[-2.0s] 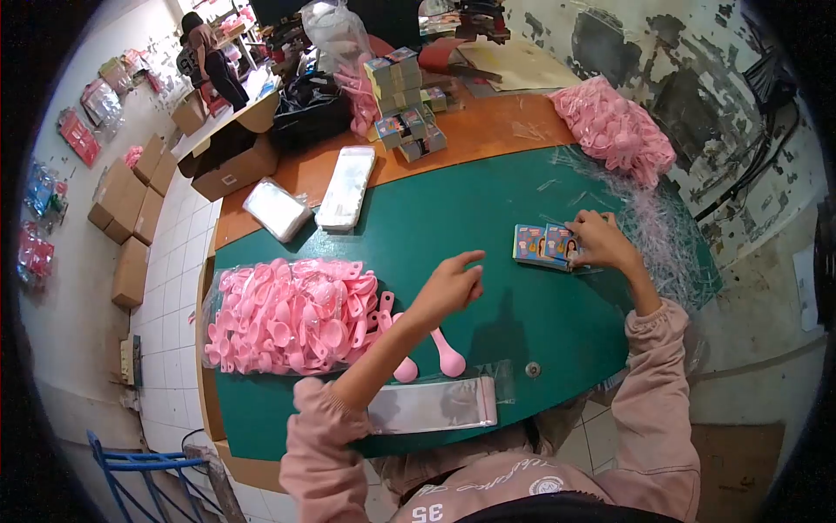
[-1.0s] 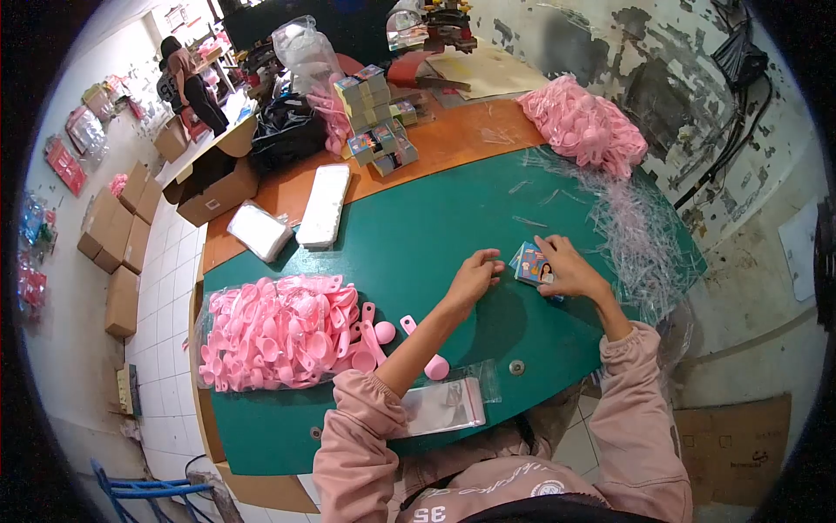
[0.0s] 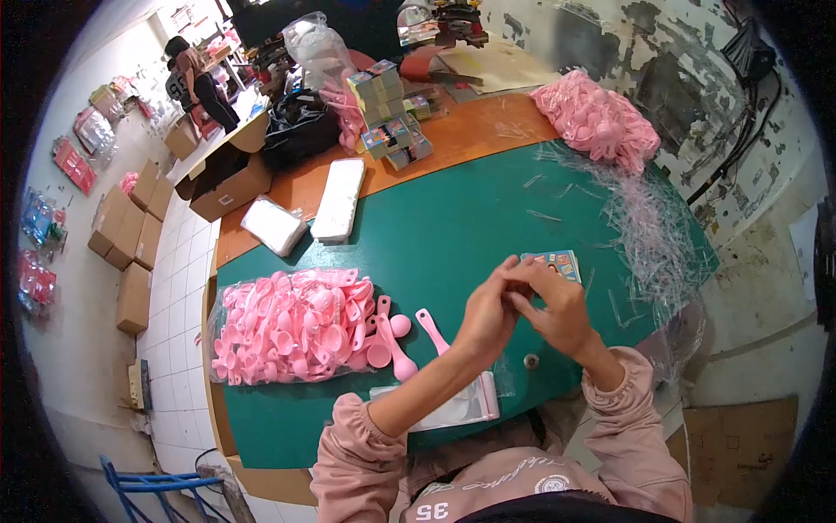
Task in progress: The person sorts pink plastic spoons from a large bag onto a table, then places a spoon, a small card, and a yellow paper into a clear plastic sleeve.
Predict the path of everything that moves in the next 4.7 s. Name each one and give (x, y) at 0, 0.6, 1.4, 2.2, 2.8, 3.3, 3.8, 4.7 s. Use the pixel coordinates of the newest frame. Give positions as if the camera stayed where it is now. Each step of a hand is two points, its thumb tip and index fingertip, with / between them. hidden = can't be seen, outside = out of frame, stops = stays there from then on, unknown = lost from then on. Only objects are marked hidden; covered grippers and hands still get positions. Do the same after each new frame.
bunch of pink plastic spoons: (406, 346) (406, 346) (406, 346) (381, 345) (420, 293) (428, 306) (473, 331) (411, 169)
left hand: (505, 266)/(513, 256) (480, 361)/(495, 341) (355, 389)/(368, 392) (253, 317)/(239, 304) (191, 386)/(193, 377) (193, 380)/(195, 373) (192, 359)/(196, 354) (207, 341)/(212, 335)
right hand: (512, 303)/(509, 271) (693, 263)/(693, 253) (423, 282)/(428, 274) (397, 342)/(375, 327) (433, 291)/(435, 287) (446, 315)/(426, 303) (492, 341)/(474, 317) (361, 331)/(337, 304)

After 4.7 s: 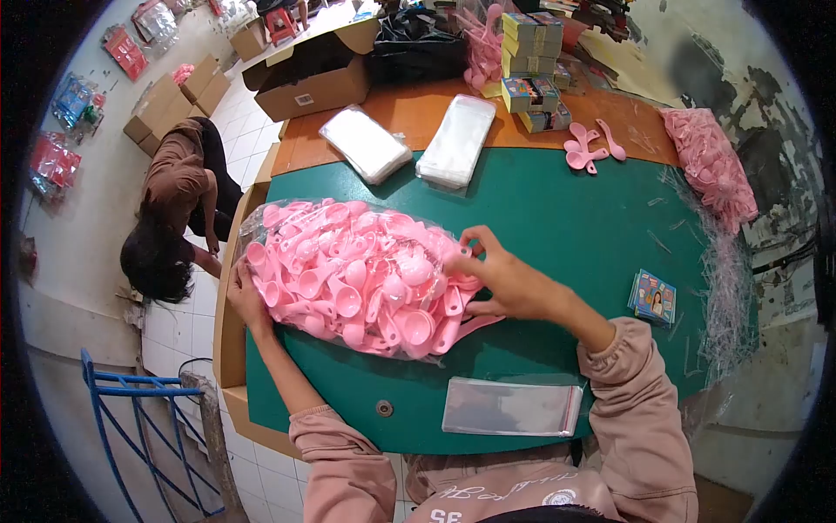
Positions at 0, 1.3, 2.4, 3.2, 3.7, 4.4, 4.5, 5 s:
bunch of pink plastic spoons: hidden hidden hidden (487, 279) (551, 272) (547, 285) (556, 266) (568, 227)
right hand: (469, 311)/(452, 270) (476, 304)/(460, 272) (573, 145)/(579, 130) (500, 316)/(486, 267) (569, 293)/(559, 262) (565, 301)/(554, 282) (573, 285)/(558, 268) (574, 234)/(566, 218)

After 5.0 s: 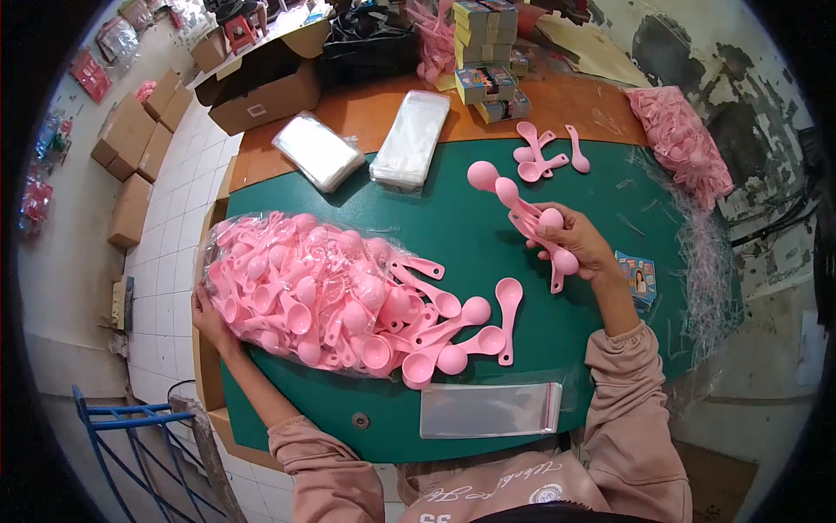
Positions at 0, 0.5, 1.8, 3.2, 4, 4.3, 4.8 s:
bunch of pink plastic spoons: (529, 220) (535, 163) (534, 170) (534, 170) (534, 170) hidden hidden
bunch of pink plastic spoons: hidden hidden (457, 334) (457, 333) (469, 326) (509, 189) (550, 177)
right hand: (537, 226)/(528, 209) (536, 169)/(536, 155) (489, 342)/(471, 308) (479, 363)/(467, 349) (479, 345)/(454, 334) (522, 221)/(519, 205) (443, 373)/(409, 350)

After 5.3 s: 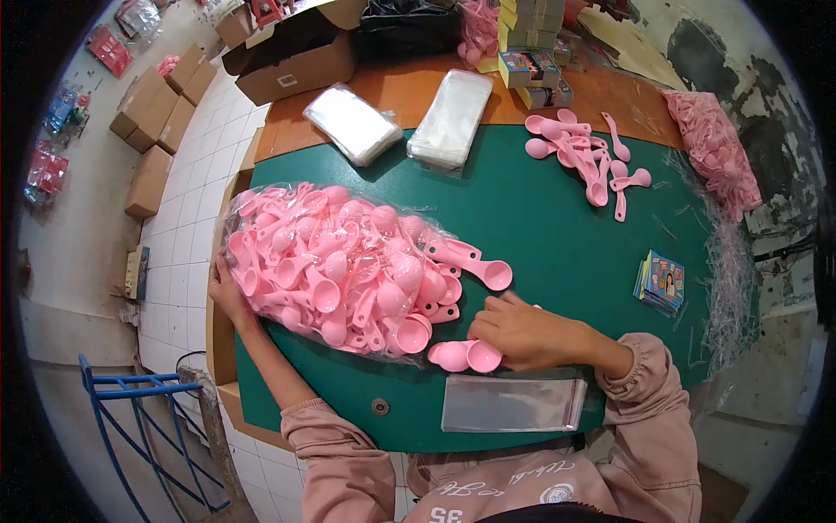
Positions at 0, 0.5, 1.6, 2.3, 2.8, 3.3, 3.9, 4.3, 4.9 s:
bunch of pink plastic spoons: (469, 354) (488, 326) hidden hidden hidden hidden hidden hidden hidden
bunch of pink plastic spoons: hidden hidden hidden hidden (465, 283) (477, 278) (484, 256) (481, 243) (532, 175)
right hand: (497, 352)/(480, 338) (504, 359)/(510, 334) (453, 300)/(438, 258) (523, 326)/(519, 297) (473, 323)/(465, 273) (505, 299)/(503, 292) (496, 260)/(494, 259) (479, 240)/(489, 242) (549, 163)/(538, 163)

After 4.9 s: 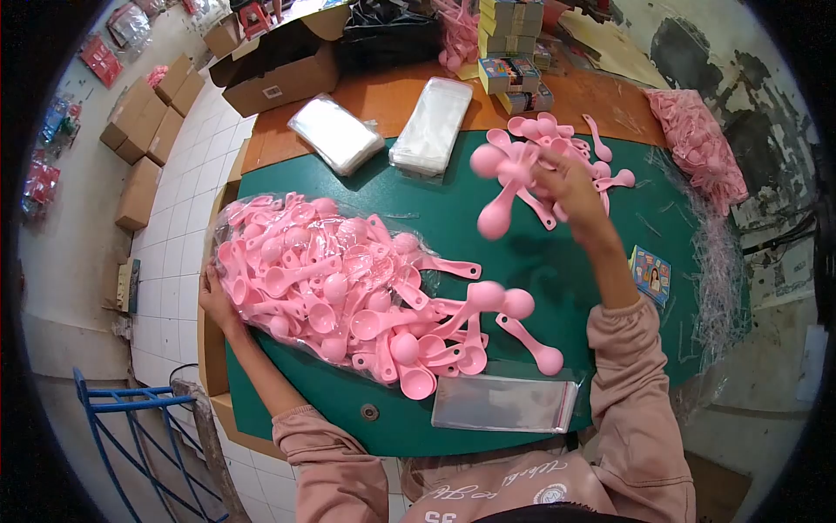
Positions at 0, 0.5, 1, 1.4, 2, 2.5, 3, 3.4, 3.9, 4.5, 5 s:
bunch of pink plastic spoons: (509, 179) (526, 155) (526, 155) (526, 155) hidden hidden hidden hidden hidden hidden hidden
bunch of pink plastic spoons: (486, 307) (486, 307) (481, 334) (449, 274) (527, 131) hidden hidden hidden hidden hidden hidden
bunch of pink plastic spoons: hidden hidden hidden hidden (421, 313) (437, 307) (501, 286) (499, 284) (533, 243) (544, 246) (566, 175)
right hand: (526, 166)/(516, 166) (512, 256)/(497, 230) (500, 330)/(481, 310) (464, 278)/(459, 258) (516, 210)/(512, 184) (471, 325)/(452, 305) (536, 318)/(524, 292) (516, 329)/(492, 279) (550, 267)/(541, 245) (560, 253)/(566, 235) (432, 330)/(398, 305)

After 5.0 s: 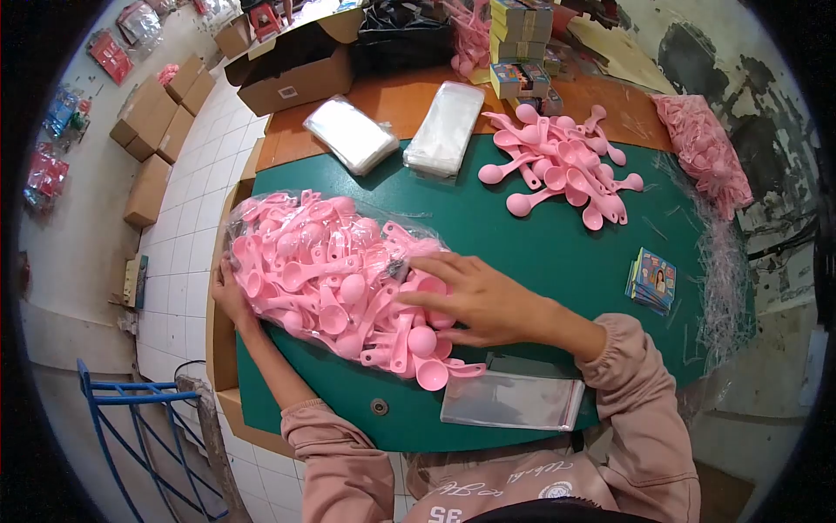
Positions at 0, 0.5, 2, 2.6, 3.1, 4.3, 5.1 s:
bunch of pink plastic spoons: (428, 293) (518, 286) (547, 271) (590, 145) (576, 146) hidden hidden
bunch of pink plastic spoons: hidden hidden hidden hidden hidden (460, 339) (494, 322)
right hand: (444, 326)/(412, 300) (531, 317)/(516, 285) (538, 249)/(532, 251) (589, 133)/(603, 122) (535, 292)/(519, 275) (538, 199)/(524, 162) (531, 327)/(509, 309)

